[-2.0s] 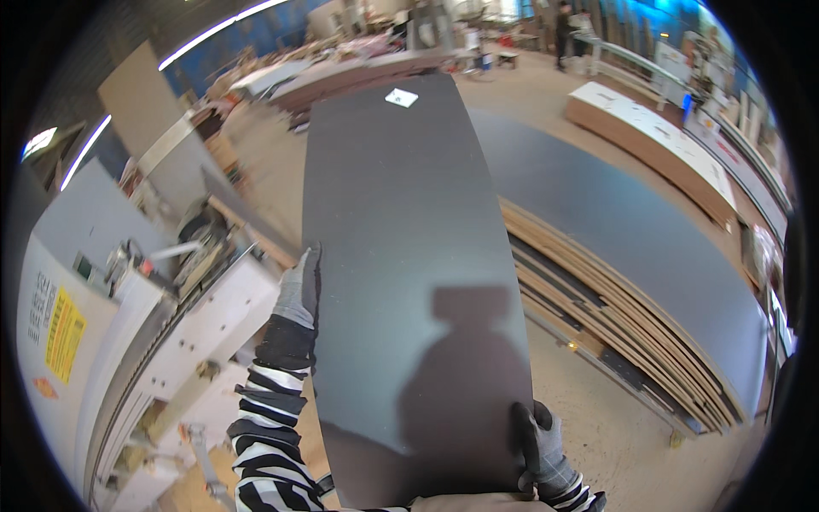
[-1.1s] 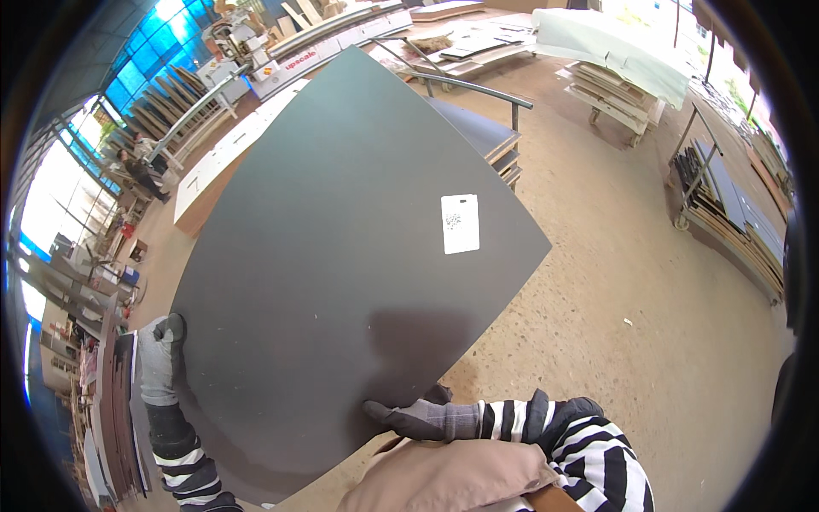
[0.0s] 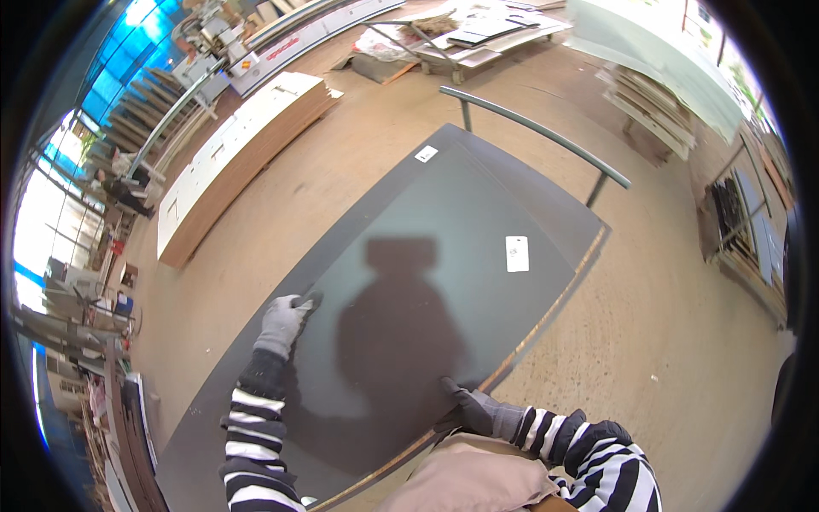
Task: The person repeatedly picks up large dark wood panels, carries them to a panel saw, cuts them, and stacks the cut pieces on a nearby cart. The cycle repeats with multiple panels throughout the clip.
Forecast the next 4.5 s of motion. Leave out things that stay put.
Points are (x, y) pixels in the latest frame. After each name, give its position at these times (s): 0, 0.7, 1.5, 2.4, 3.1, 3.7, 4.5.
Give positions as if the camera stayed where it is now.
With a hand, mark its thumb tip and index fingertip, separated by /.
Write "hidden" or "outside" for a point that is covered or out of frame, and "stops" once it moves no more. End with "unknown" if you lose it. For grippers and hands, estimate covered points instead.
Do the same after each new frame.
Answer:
large dark panel with corner sticker: (409, 320) (391, 321) (404, 330) (376, 266) hidden hidden hidden
left hand: (312, 302)/(301, 306) (325, 315)/(298, 299) (322, 447)/(307, 458) (361, 432)/(340, 433) outside outside unknown
right hand: (444, 381)/(431, 404) (489, 340)/(486, 342) (496, 286)/(493, 253) (442, 257)/(444, 241) (245, 483)/(243, 472) outside outside

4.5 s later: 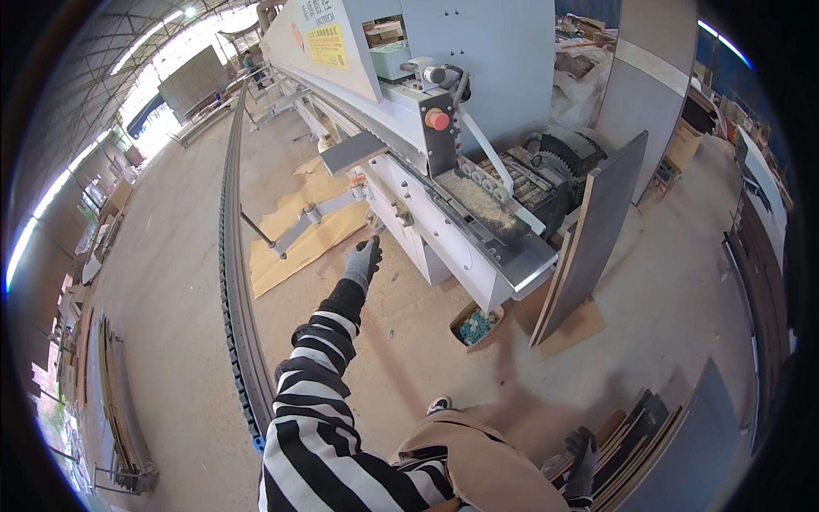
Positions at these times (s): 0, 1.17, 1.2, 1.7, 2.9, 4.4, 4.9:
small plain dark panel: (352, 152) (425, 220) (430, 225) (576, 370) (580, 424) (541, 439) outside
small dark panel with white label: hidden hidden hidden hidden (329, 135) (369, 178) (468, 344)
left hand: (377, 236)/(376, 243) (400, 226)/(413, 233) (405, 235)/(418, 240) (488, 379)/(496, 369) (531, 421)/(542, 415) (375, 211)/(386, 215) (415, 319)/(425, 316)
right hand: (586, 434)/(582, 430) (543, 414)/(539, 410) (541, 412)/(537, 408) (573, 406)/(552, 388) (598, 456)/(596, 430) (559, 483)/(558, 466) outside

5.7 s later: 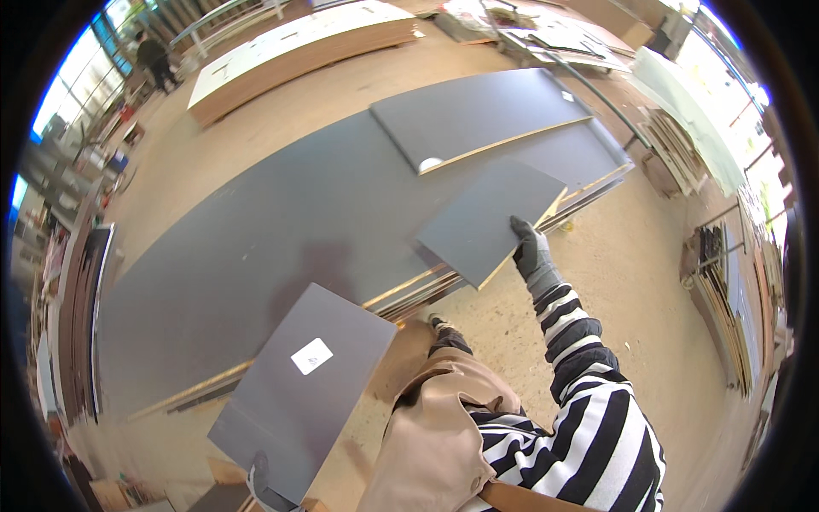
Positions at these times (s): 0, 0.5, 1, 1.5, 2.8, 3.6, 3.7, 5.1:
small plain dark panel: (493, 218) (490, 230) (483, 250) stops
small dark panel with white label: (305, 388) (267, 339) (344, 309) (391, 301) hidden hidden hidden hidden
left hand: (254, 459)/(261, 442) (273, 357)/(280, 353) (345, 331)/(343, 327) (315, 371)/(297, 359) outside outside outside outside
right hand: (515, 222)/(509, 222) (513, 233)/(514, 227) (484, 268)/(505, 258) (435, 260)/(447, 243) (171, 506)/(176, 508) outside outside outside

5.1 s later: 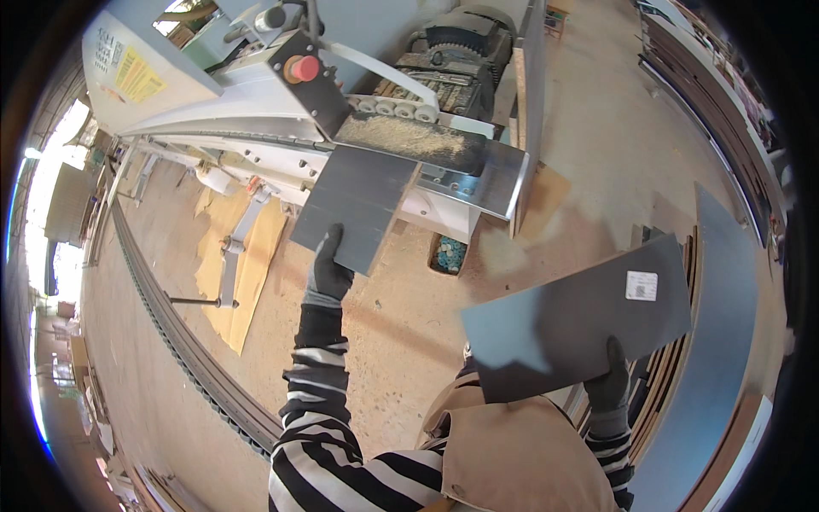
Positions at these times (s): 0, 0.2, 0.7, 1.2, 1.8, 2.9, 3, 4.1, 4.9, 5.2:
narrow dark panel with QR label: (578, 324) (618, 366) outside outside outside outside outside outside hidden hidden
small dark grooved panel: (356, 207) (405, 217) (579, 371) (639, 409) (616, 496) hidden hidden hidden hidden hidden
left hand: (330, 230)/(342, 224) (384, 261)/(397, 253) (591, 471)/(614, 465) (669, 450)/(674, 441) (632, 488)/(627, 486) outside outside outside outside outside
right hand: (616, 343)/(607, 326) (644, 393)/(638, 375) outside outside outside outside outside outside outside outside

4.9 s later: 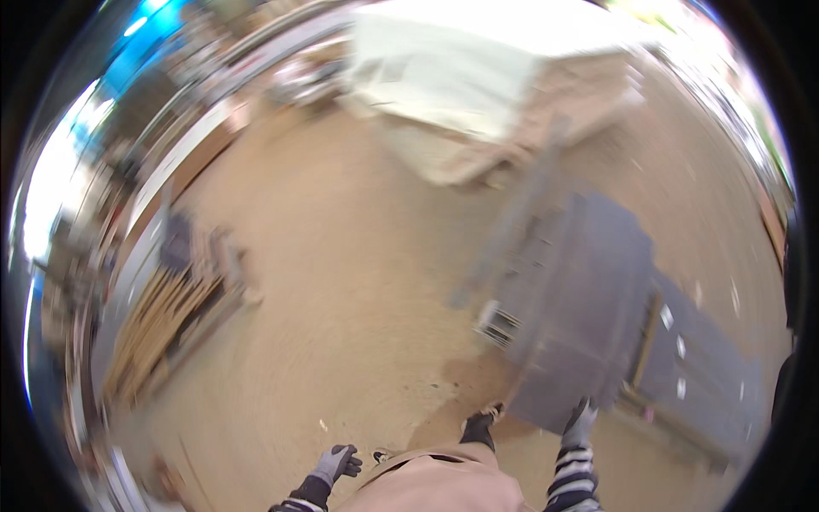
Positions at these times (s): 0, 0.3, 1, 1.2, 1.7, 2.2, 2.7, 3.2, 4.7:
large dark panel with drilled holes: hidden hidden outside outside outside outside (101, 453) (108, 442) (102, 324)
left hand: (351, 447)/(354, 452) (295, 482)/(305, 483) (209, 479)/(218, 479) (226, 488)/(234, 487) (146, 437)/(151, 435) (112, 410)/(115, 408) (113, 471)/(115, 473) (129, 479)/(132, 479) (108, 348)/(112, 346)
right hand: (586, 397)/(589, 390) (409, 371)/(408, 375) (232, 295)/(235, 305) (162, 350)/(165, 353) (160, 361)/(166, 361) (123, 358)/(123, 358) (108, 420)/(112, 425) (109, 426)/(114, 428) (111, 308)/(111, 311)

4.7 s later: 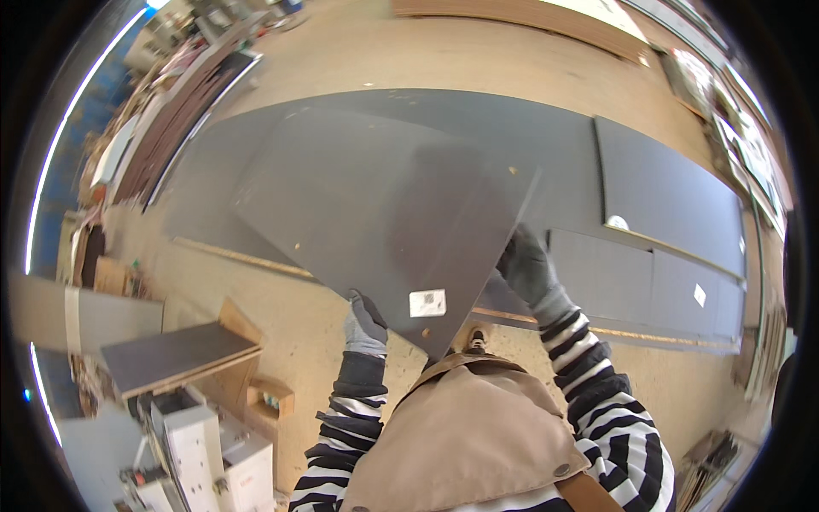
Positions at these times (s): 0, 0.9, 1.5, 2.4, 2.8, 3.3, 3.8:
large dark panel with drilled holes: (390, 211) (403, 201) (414, 160) (298, 159) (246, 163) (325, 144) (377, 144)
left hand: (351, 290)/(368, 284) (472, 260)/(482, 269) (343, 306)/(353, 309) (242, 364)/(249, 360) (223, 328)/(230, 325) (238, 221)/(230, 212) (256, 199)/(243, 199)
right hand: (523, 220)/(504, 220) (537, 211)/(552, 186) (546, 187)/(561, 172) (274, 185)/(282, 171) (258, 193)/(265, 184) (418, 155)/(446, 141) (492, 133)/(513, 143)

